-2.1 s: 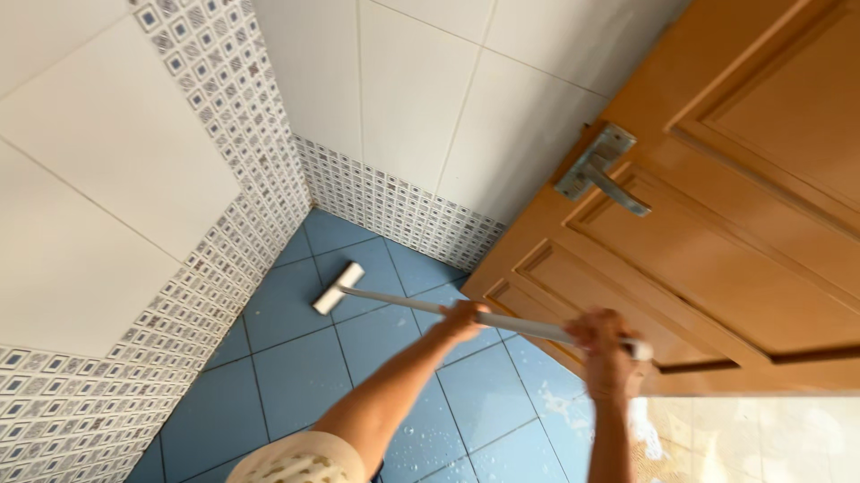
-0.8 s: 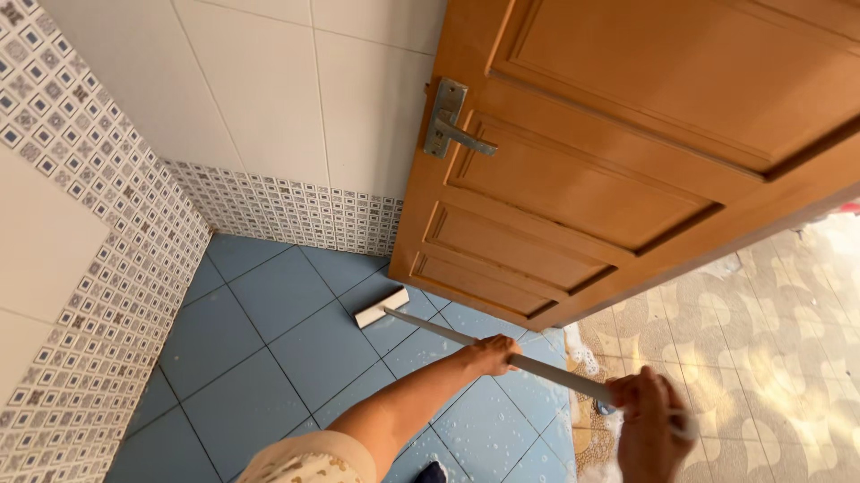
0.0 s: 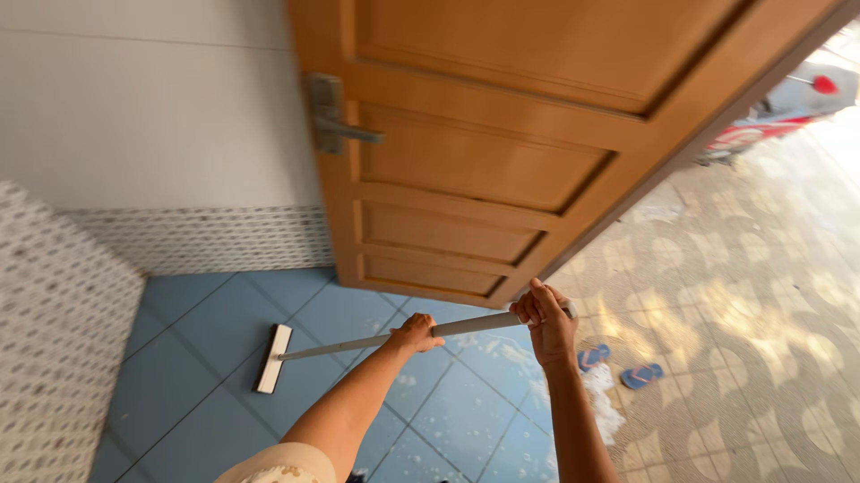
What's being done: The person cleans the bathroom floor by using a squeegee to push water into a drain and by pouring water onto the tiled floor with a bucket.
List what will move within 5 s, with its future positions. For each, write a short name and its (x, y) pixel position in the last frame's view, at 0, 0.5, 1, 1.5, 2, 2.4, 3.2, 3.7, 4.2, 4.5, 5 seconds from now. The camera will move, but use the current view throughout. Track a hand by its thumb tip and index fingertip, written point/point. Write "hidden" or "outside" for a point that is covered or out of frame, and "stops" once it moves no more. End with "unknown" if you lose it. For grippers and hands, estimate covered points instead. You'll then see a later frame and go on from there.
white long-handled floor squeegee: (374, 341) (554, 328) (711, 292) (584, 277) (329, 375) (196, 436) (338, 420) (455, 379) (377, 445) outside outside
left hand: (442, 343)/(433, 340) (612, 340)/(600, 334) (697, 307)/(681, 307) (589, 266)/(581, 271) (310, 288)/(313, 293) (149, 383)/(159, 414) (308, 389)/(303, 392) (441, 390)/(436, 362) (369, 419)/(370, 415) outside outside
right hand: (537, 282)/(543, 311) (770, 292)/(766, 296) (815, 212)/(818, 236) (631, 238)/(647, 196) (213, 271)/(200, 223) outside (212, 441)/(187, 431) (403, 398)/(385, 387) (266, 469)/(223, 454) outside outside

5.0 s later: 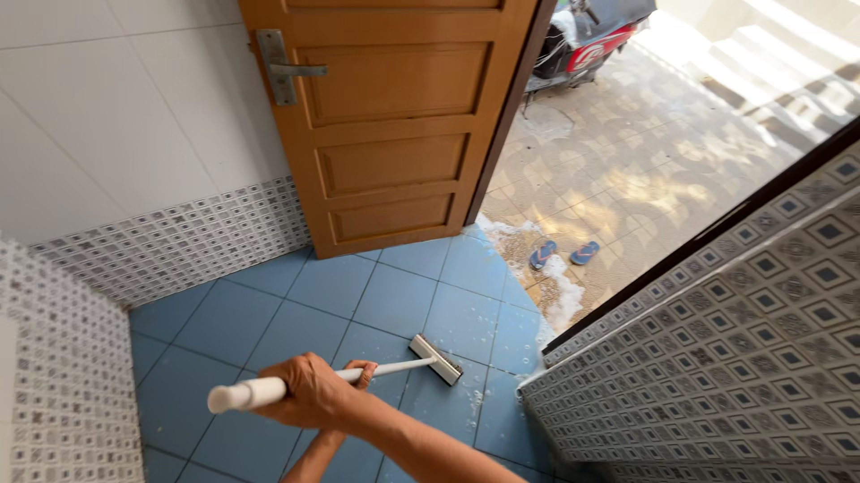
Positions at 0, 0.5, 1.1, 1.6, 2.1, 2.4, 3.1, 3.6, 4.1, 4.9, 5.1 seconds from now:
white long-handled floor squeegee: (382, 369) (419, 367) (455, 323) (494, 255) (394, 330) (387, 356) (467, 324) (513, 320) (470, 299) (476, 334) (494, 357)
left hand: (372, 367)/(372, 374) (407, 375)/(409, 377) (459, 345)/(450, 318) (409, 260)/(409, 254) (238, 308)/(240, 343) (252, 339)/(252, 376) (368, 307)/(372, 342) (434, 306)/(432, 336) (377, 315)/(389, 347) (506, 374)/(503, 334) (525, 389)/(523, 356)
right hand: (249, 415)/(257, 401) (314, 419)/(312, 410) (416, 352)/(398, 340) (409, 275)/(411, 272) (274, 342)/(279, 335) (279, 373)/(284, 358) (380, 344)/(388, 339) (436, 332)/(445, 333) (399, 340)/(415, 335) (589, 378)/(577, 399) (625, 421)/(608, 439)

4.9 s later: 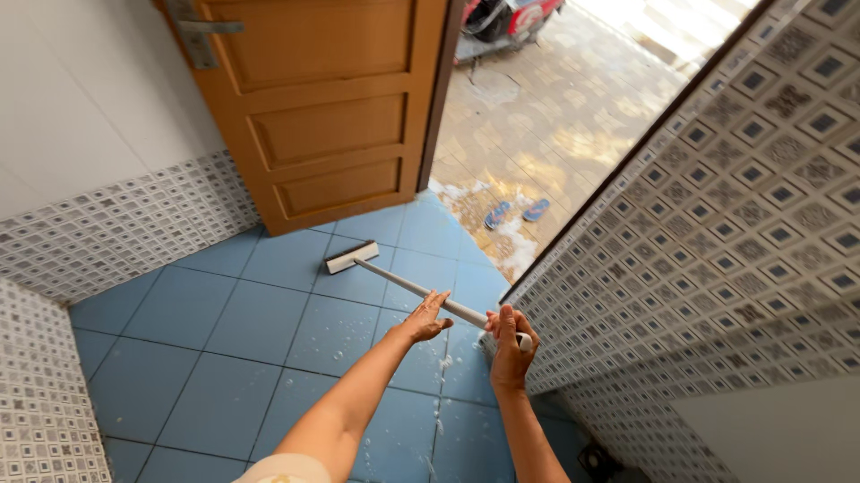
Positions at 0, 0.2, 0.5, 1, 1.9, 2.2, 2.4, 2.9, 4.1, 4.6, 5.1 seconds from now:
white long-handled floor squeegee: (414, 287) (435, 308) (509, 363) (644, 468) (366, 362) (371, 377) (423, 401) outside (169, 441) (410, 468) outside
left hand: (452, 325)/(448, 289) (473, 338)/(469, 308) (538, 405)/(551, 371) outside (413, 372)/(414, 360) (427, 388)/(415, 364) (477, 416)/(469, 392) outside (269, 409)/(259, 396) (476, 456)/(477, 433) outside
right hand: (510, 308)/(500, 329) (546, 343)/(532, 362) (696, 442)/(681, 461) outside (511, 400)/(498, 414) (504, 426)/(495, 449) (591, 476)/outside outside (290, 429)/(288, 462) (570, 464)/outside outside

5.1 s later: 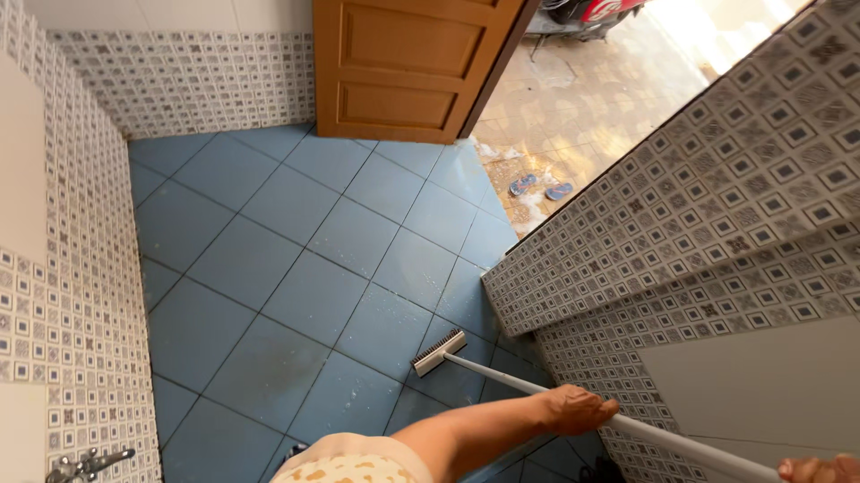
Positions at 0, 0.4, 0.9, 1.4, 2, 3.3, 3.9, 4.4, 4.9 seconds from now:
white long-handled floor squeegee: (531, 389) (439, 288) (413, 245) (550, 337) (556, 312) (541, 421) (474, 392) (428, 329) (354, 291)
left hand: (598, 415)/(600, 410) (496, 309)/(499, 308) (443, 278)/(450, 275) (583, 389)/(591, 382) (561, 370)/(572, 366) (483, 470)/outside (426, 413)/(417, 438) (377, 346)/(364, 366) (297, 295)/(279, 308)
right hand: (763, 411)/(750, 442) (662, 327)/(651, 347) (573, 274)/(564, 293) (789, 439)/(773, 476) (765, 427)/(746, 448) outside (316, 426)/(334, 440) (261, 279)/(275, 305) (175, 188)/(186, 227)

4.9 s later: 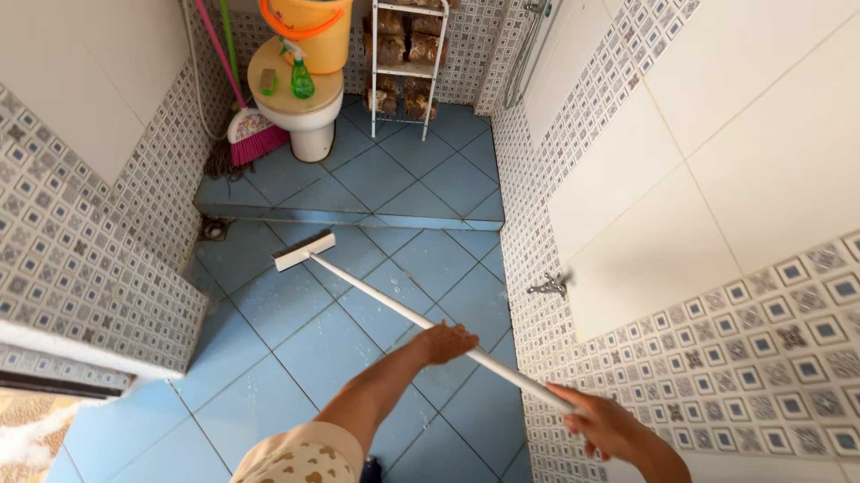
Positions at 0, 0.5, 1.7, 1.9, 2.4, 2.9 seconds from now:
white long-handled floor squeegee: (410, 315) (478, 377) (497, 393) (482, 371) (466, 360) (394, 344)
left hand: (453, 344)/(470, 336) (530, 416)/(542, 408) (559, 426)/(557, 416) (546, 392)/(541, 383) (534, 369)/(529, 358) (444, 367)/(444, 348)
right hand: (567, 419)/(552, 384) outside/(630, 447) (677, 460)/(649, 431) (648, 404)/(625, 391) (630, 371)/(608, 361) (505, 382)/(486, 359)

